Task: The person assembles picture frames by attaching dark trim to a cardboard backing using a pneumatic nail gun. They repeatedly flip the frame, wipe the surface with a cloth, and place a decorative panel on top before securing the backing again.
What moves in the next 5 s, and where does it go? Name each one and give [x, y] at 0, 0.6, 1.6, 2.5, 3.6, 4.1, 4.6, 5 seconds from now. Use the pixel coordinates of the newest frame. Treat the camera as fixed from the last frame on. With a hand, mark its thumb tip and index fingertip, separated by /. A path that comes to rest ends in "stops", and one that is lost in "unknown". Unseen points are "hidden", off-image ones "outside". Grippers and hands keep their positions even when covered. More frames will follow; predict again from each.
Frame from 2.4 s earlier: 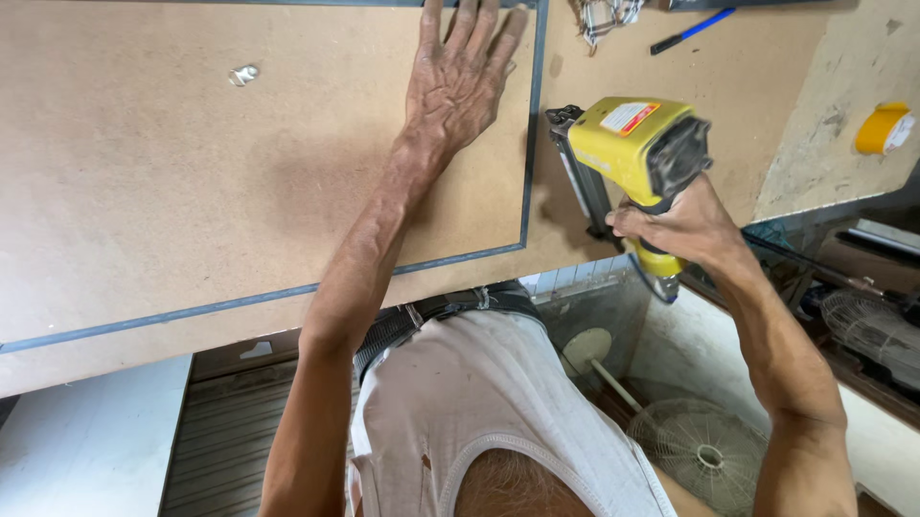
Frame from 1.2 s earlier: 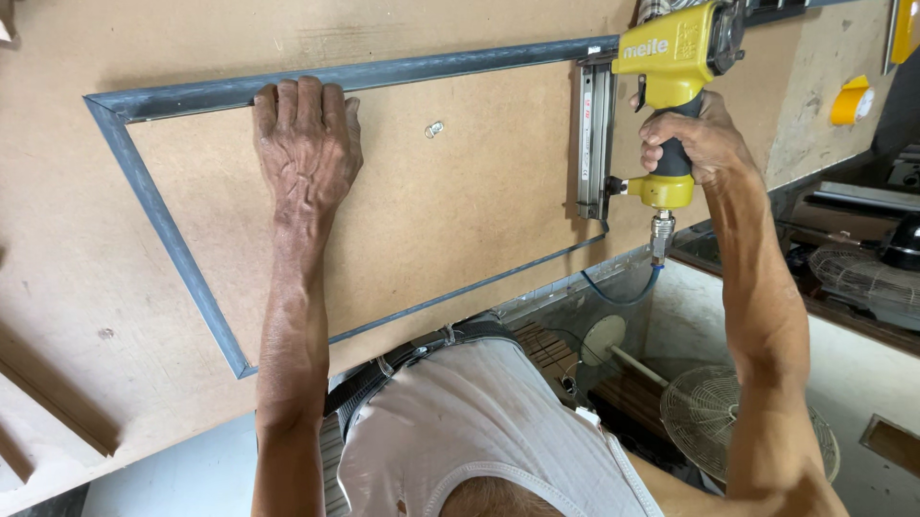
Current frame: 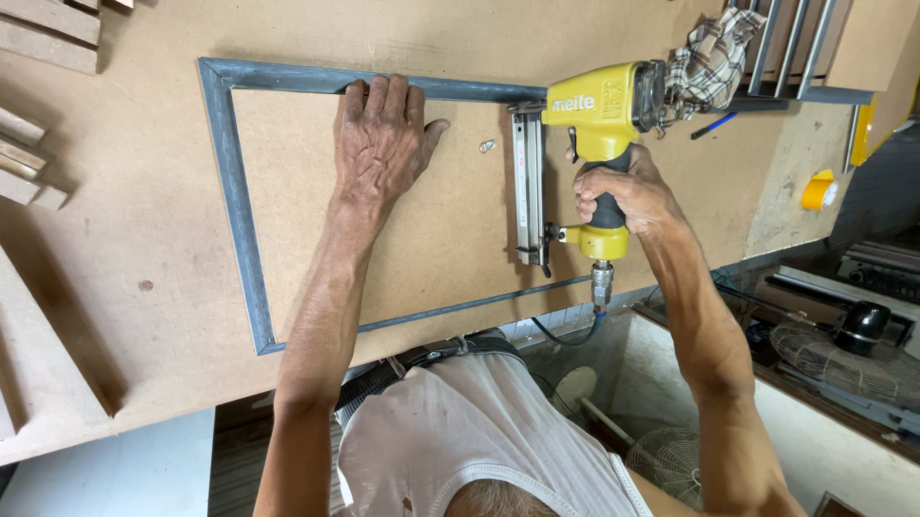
yellow pneumatic nail gun: [589, 155] [572, 248] [468, 130] [421, 153] [395, 266] [403, 271] [461, 313] [505, 320]
picture frame with backing board: [424, 201] [416, 191] [418, 192] [418, 194] [368, 183] [375, 192] [390, 234] [413, 223]
left hand: [445, 123]/[409, 94] [412, 107]/[373, 94] [378, 143]/[327, 59] [334, 188]/[271, 142] [338, 286]/[297, 262] [330, 282]/[293, 256] [323, 314]/[326, 289] [337, 294]/[331, 275]
right hand: [582, 187]/[575, 157] [567, 268]/[559, 233] [472, 175]/[448, 135] [429, 206]/[403, 159] [412, 312]/[385, 265] [421, 319]/[397, 275] [470, 358]/[467, 341] [507, 359]/[502, 339]

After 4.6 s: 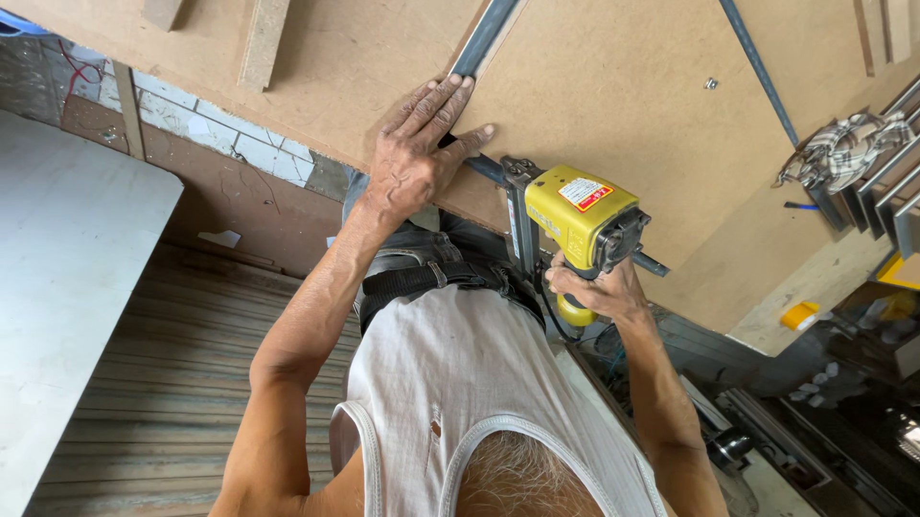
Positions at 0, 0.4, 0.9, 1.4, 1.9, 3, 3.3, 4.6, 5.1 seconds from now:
yellow pneumatic nail gun: [572, 230] [597, 260] [695, 259] [744, 183] [812, 153] [772, 180] [730, 180] [734, 232] [644, 220]
left hand: [468, 151]/[494, 127] [469, 148]/[491, 122] [565, 235]/[571, 205] [645, 176]/[631, 185] [675, 115]/[647, 128] [625, 128]/[602, 140] [597, 89]/[569, 123] unknown
right hand: [554, 273]/[561, 258] [576, 295]/[583, 276] [663, 289]/[677, 251] [715, 198]/[721, 157] [758, 183]/[779, 143] [730, 216]/[763, 156] [689, 211]/[714, 152] [723, 254]/[734, 231] [636, 237]/[645, 200]

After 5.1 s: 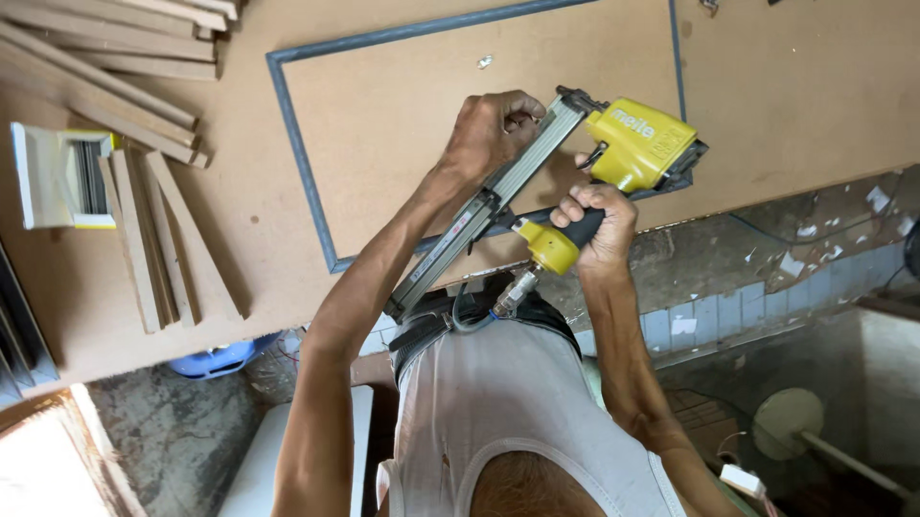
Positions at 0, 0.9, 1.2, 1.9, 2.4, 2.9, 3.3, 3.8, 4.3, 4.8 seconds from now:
yellow pneumatic nail gun: [592, 175] [643, 178] [639, 179] [660, 176] [647, 164] [574, 195] [519, 238] [556, 234] [623, 237] [666, 243]
picture frame with backing board: [482, 122] [482, 122] [482, 122] [482, 122] [482, 122] [509, 130] [491, 124] [501, 114] [498, 166] [488, 175]
strip of nails: [532, 132] [583, 145] [583, 147] hidden hidden hidden hidden hidden hidden hidden
left hand: [530, 127]/[537, 110] [580, 137]/[574, 125] [579, 138]/[574, 133] [560, 157]/[569, 130] [452, 155]/[496, 140] [406, 244]/[394, 216] [408, 245]/[408, 211] [413, 241]/[413, 209] [506, 219]/[520, 185] [509, 220]/[515, 187]
right hand: [596, 194]/[582, 160] [635, 207]/[624, 168] [632, 207]/[620, 171] [661, 203]/[642, 163] [663, 187]/[647, 144] [587, 241]/[569, 208] [530, 275]/[511, 250] [561, 279]/[540, 248] [619, 281]/[605, 250] [658, 286]/[642, 252]

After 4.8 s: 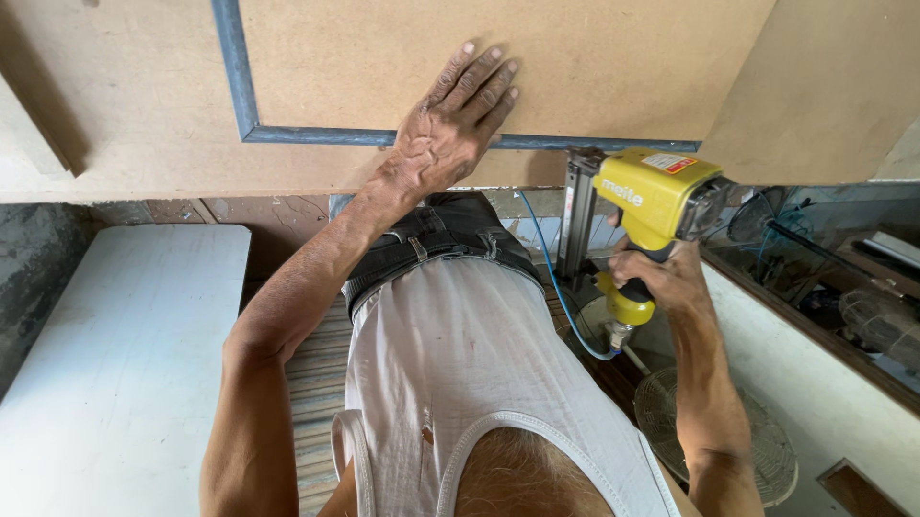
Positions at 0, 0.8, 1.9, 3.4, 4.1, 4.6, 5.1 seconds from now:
yellow pneumatic nail gun: [644, 223] [735, 209] [776, 196] hidden hidden hidden [834, 70]
picture frame with backing board: [482, 50] [463, 38] [468, 38] [761, 57] outside outside outside
left hand: [492, 128]/[515, 89] [604, 130]/[630, 106] [604, 130]/[630, 104] [386, 65]/[401, 36] outside unknown
right hand: [616, 262]/[617, 221] [693, 246]/[691, 212] [736, 229]/[734, 193] [887, 219]/[899, 214] [893, 225]/[901, 204] [889, 187]/[909, 177] outside

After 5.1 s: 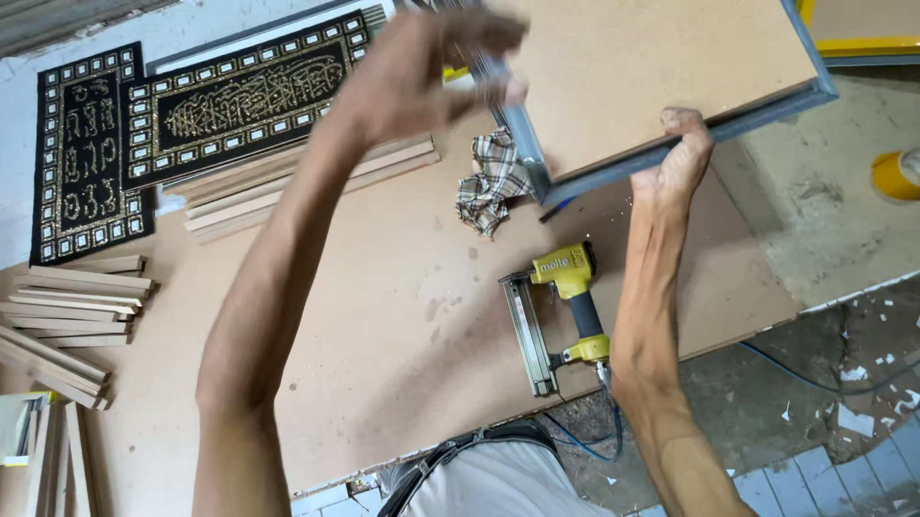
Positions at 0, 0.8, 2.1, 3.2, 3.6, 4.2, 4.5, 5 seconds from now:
picture frame with backing board: [654, 65] [585, 27] hidden hidden [524, 195] [524, 195] [524, 195] hidden
picture frame with glass pane: hidden hidden outside [329, 361] [328, 364] [317, 374] [322, 379] [321, 366]
plaid cloth: [492, 181] [492, 181] [492, 181] [492, 181] [458, 231] [422, 315] [436, 315] [229, 411]
left hand: [553, 74]/[546, 3] outside outside [176, 452]/[165, 439] [174, 412]/[164, 398] [192, 395]/[171, 380] [198, 391]/[177, 380] [169, 397]/[183, 371]
right hand: [672, 119]/[677, 118] [630, 89]/[637, 91] outside [436, 259]/[465, 214] [449, 215]/[455, 185] [387, 331]/[418, 287] [399, 340]/[425, 286] [223, 462]/[226, 412]

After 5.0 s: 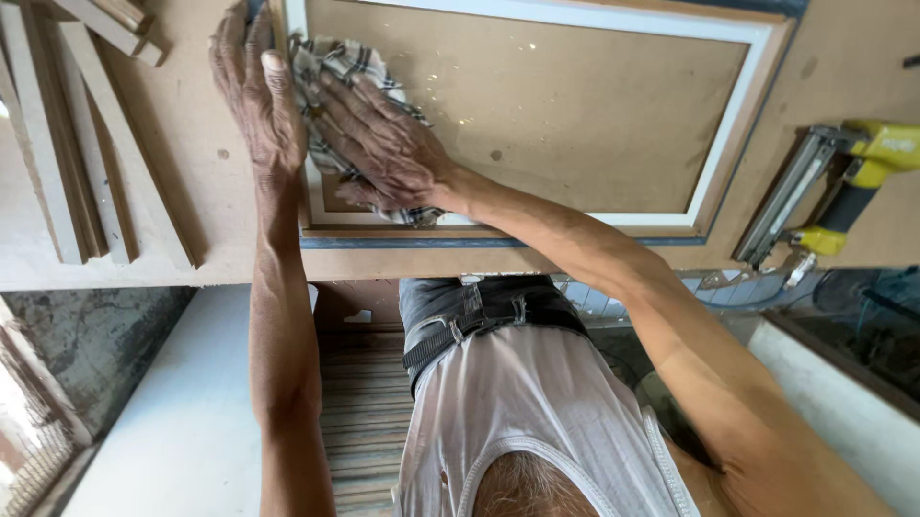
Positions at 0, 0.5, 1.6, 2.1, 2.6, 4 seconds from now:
picture frame with glass pane: [517, 115] [500, 110] [494, 140] [512, 129] [532, 117] [530, 115]
plaid cloth: [359, 122] [596, 175] [594, 168] [424, 155] [365, 141] [546, 140]
left hand: [273, 63]/[264, 9] [258, 62]/[243, 20] [263, 68]/[231, 26] unknown
right hand: [348, 191]/[332, 114] [540, 176]/[603, 166] [560, 217]/[581, 127] [407, 201]/[410, 123] [338, 158]/[358, 76] [503, 161]/[519, 98]

